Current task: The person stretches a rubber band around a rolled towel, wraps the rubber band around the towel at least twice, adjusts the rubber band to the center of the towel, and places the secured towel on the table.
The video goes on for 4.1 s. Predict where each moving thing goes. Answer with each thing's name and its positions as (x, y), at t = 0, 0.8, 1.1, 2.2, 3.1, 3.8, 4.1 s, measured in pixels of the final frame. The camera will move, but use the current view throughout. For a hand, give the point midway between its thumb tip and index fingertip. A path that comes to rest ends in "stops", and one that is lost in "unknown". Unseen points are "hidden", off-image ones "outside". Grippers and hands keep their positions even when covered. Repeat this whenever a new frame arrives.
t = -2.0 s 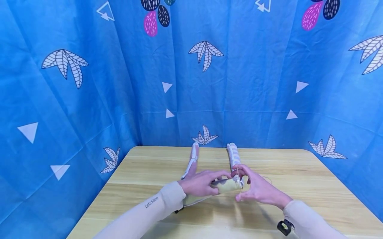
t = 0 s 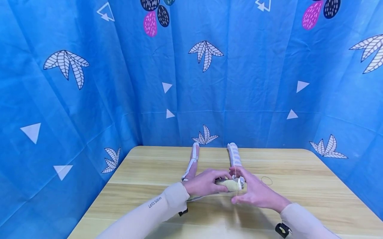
yellow rolled towel with gray spots: (219, 188) (216, 186) (210, 181) (208, 193) (205, 193) stops
thin tan rubber band: (237, 183) (228, 181) (226, 174) (230, 171) (228, 177) (225, 177) (225, 178)
left hand: (229, 188) (226, 182) (220, 172) (222, 172) (218, 176) (218, 175) (220, 179)
right hand: (228, 184) (224, 181) (226, 184) (237, 160) (226, 181) (225, 175) (223, 175)

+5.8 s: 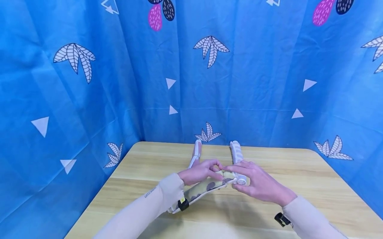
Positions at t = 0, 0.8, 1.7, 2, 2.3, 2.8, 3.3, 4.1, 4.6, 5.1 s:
yellow rolled towel with gray spots: (205, 187) (210, 190) (221, 180) (203, 181) (204, 181) (208, 180) (217, 178) stops
thin tan rubber band: (225, 177) (228, 176) (231, 177) hidden hidden hidden (229, 179) (233, 176) stops
left hand: (221, 175) (225, 181) (230, 183) (227, 186) (222, 188) (220, 186) (223, 186) (223, 183) (223, 181) (228, 179)
right hand: (227, 178) (228, 174) (232, 175) (231, 178) (230, 178) (231, 174) (229, 179) (235, 173) (232, 181) (234, 175)

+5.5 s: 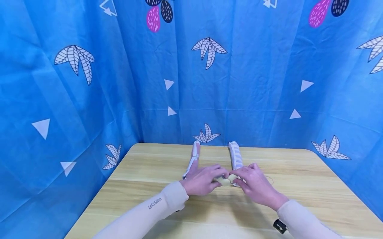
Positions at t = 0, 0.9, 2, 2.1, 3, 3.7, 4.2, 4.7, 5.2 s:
thin tan rubber band: (230, 180) (228, 177) hidden hidden (224, 176) hidden hidden (223, 179) (223, 176)
right hand: (229, 179) (232, 172) (231, 173) (231, 173) (234, 173) (236, 170) (235, 172) (235, 173) (238, 172)

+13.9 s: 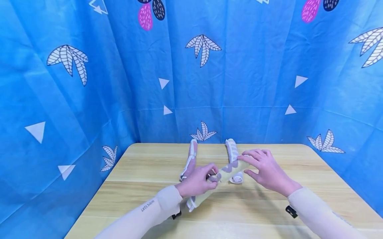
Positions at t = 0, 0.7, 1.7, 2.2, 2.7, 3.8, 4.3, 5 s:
yellow rolled towel with gray spots: (220, 178) (222, 179) (219, 175) (222, 181) (220, 180) (213, 167) (209, 162) (207, 160)
left hand: (216, 181) (218, 185) (216, 178) (218, 185) (213, 188) (210, 166) (206, 159) (204, 157)
right hand: (240, 166) (242, 163) (240, 163) (241, 167) (238, 167) (245, 164) (248, 169) (253, 174)

